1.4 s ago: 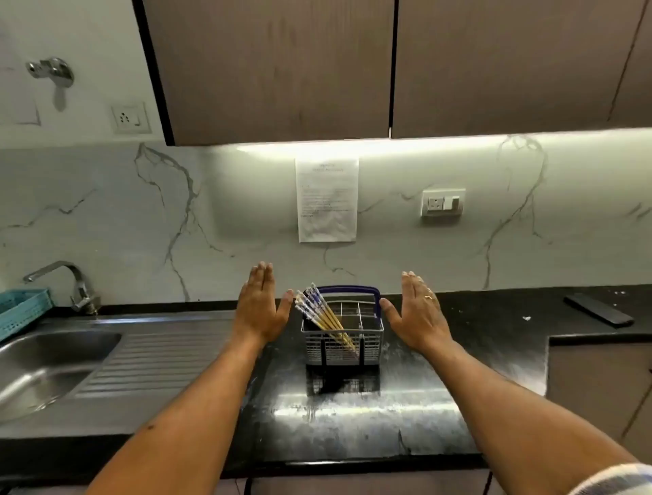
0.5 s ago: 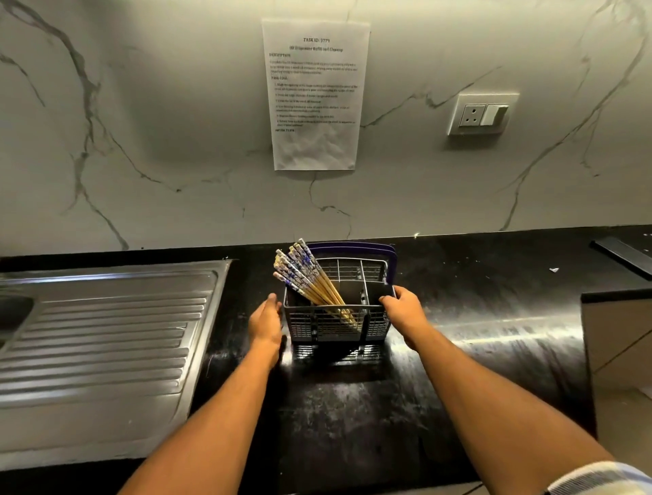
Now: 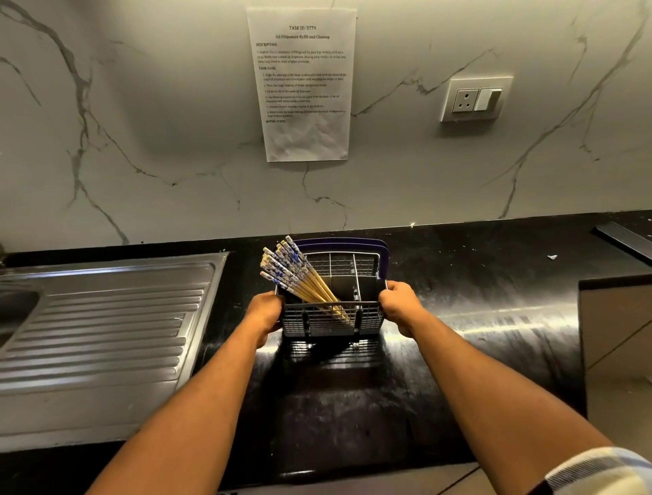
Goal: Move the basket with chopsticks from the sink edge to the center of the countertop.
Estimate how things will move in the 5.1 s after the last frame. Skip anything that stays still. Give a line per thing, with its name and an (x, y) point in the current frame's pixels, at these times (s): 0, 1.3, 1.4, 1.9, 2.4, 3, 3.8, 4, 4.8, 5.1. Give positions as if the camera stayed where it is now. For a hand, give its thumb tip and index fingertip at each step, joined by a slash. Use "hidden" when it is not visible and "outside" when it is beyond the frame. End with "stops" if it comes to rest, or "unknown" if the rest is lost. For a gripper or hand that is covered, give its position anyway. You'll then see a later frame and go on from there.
grey cutlery basket with purple handle: (332, 300) outside outside hidden hidden hidden hidden hidden hidden hidden
left hand: (286, 302)/(295, 302) outside outside unknown
right hand: (380, 302)/(367, 296) outside outside unknown

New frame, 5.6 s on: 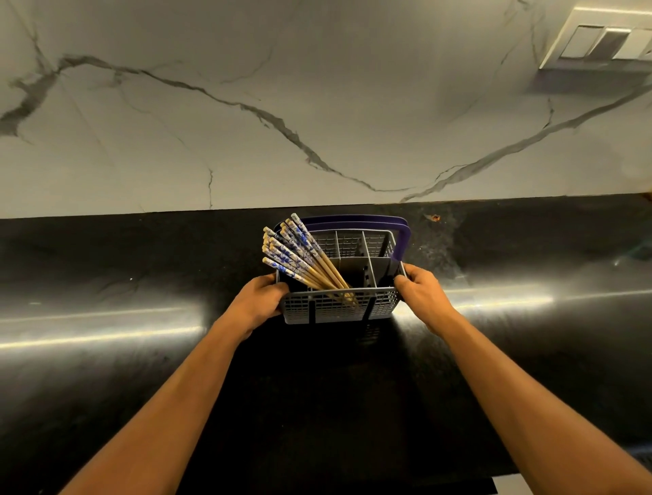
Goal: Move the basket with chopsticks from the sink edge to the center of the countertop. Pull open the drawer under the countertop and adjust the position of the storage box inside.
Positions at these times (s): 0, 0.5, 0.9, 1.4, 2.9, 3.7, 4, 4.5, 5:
left hand: (290, 288)/(300, 288) (262, 281)/(240, 258) (260, 314)/(232, 281) (258, 439)/(222, 380) outside outside outside outside outside
right hand: (397, 281)/(381, 273) (415, 285)/(423, 262) (427, 328)/(437, 294) (468, 449)/(476, 387) outside outside outside outside outside

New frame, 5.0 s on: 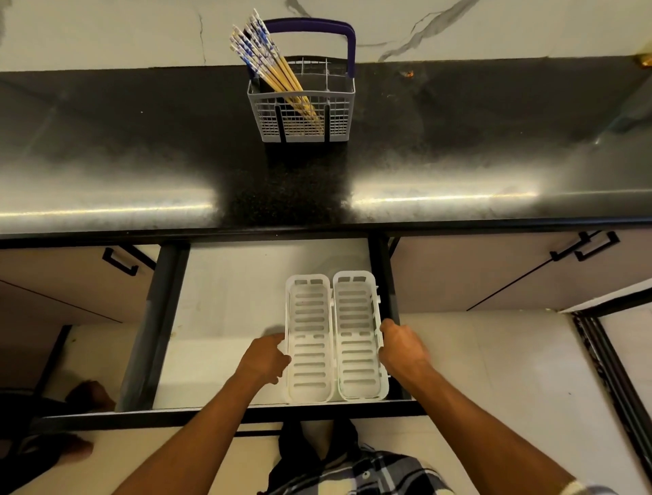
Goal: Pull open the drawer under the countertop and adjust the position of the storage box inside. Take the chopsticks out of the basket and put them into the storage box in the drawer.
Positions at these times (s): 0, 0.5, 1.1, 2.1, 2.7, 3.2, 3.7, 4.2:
white hinged plastic storage box: (335, 337) (335, 334) (330, 324) stops
pair of blue-patterned wooden chopsticks: hidden hidden hidden hidden (263, 61) outside outside outside
left hand: (286, 361)/(287, 338) (293, 367)/(287, 347) (244, 154)/(245, 149) (253, 56)/(255, 65) (251, 56)/(254, 66) outside outside outside
right hand: (388, 345)/(382, 334) (387, 345)/(382, 333) (333, 171)/(333, 170) (265, 64)/(269, 71) (265, 69)/(268, 78) outside outside outside

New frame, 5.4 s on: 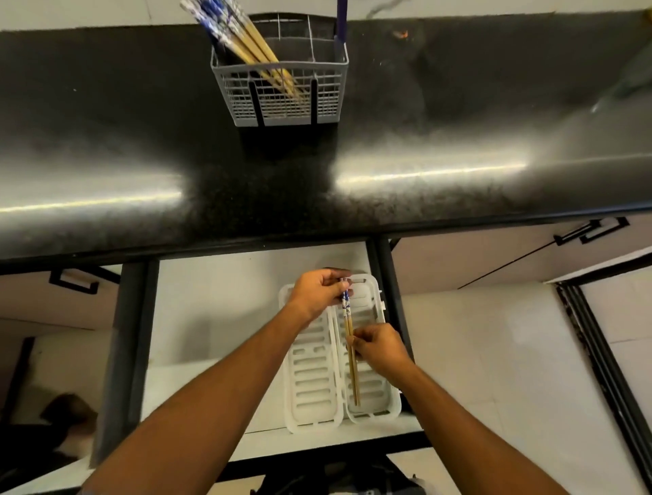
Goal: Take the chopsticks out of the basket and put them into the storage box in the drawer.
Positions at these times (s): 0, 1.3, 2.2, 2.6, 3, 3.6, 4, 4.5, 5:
left hand: (346, 287)/(347, 279) (323, 261)/(320, 257) (193, 5)/(198, 9) (201, 6)/(212, 29) (200, 4)/(208, 18) outside unknown
right hand: (349, 339)/(346, 343) (352, 338)/(348, 343) (225, 17)/(223, 35) (212, 21)/(216, 33) (214, 12)/(216, 30) outside outside unknown

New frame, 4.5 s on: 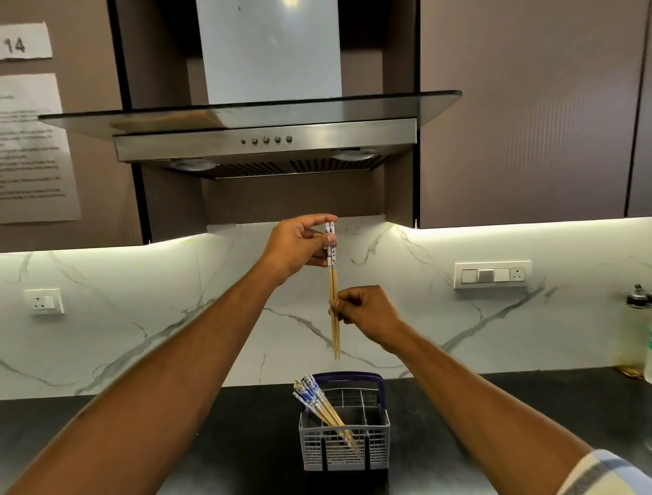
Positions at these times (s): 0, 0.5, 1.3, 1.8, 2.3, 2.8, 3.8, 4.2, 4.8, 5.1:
pair of blue-patterned wooden chopsticks: (334, 290) (371, 370) outside outside outside outside outside stops
left hand: (332, 241)/(335, 222) (360, 311)/(363, 292) outside outside outside outside outside (306, 419)/(310, 422) (302, 400)/(304, 402) (308, 395)/(306, 398)
right hand: (335, 304)/(331, 308) (371, 379)/(368, 384) outside outside outside outside outside (325, 431)/(324, 431) (313, 402)/(314, 403) (315, 404)/(312, 402)

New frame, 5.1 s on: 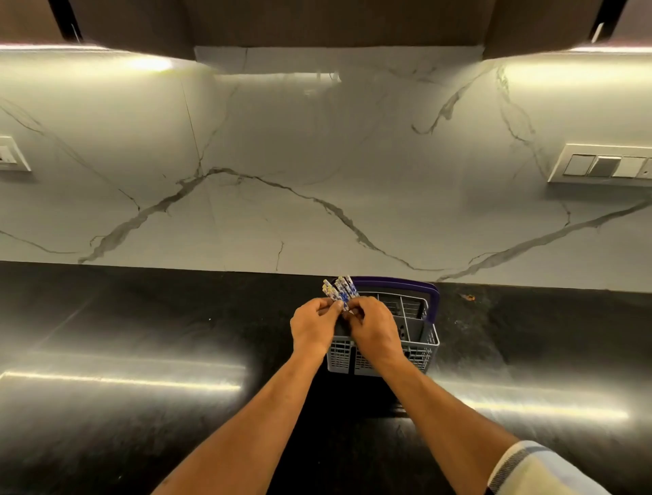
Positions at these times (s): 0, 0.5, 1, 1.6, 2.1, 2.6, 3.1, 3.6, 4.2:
pair of blue-patterned wooden chopsticks: (344, 309) (360, 307) (402, 203) (542, 198) outside outside outside outside outside
left hand: (340, 302)/(336, 303) (346, 271)/(341, 249) (380, 136)/(382, 102) (478, 77)/(478, 31) (466, 385)/(462, 344) outside outside outside outside
right hand: (348, 312)/(345, 309) (344, 281)/(341, 274) (383, 219)/(374, 219) (460, 220)/(446, 224) (476, 490)/outside outside outside outside outside

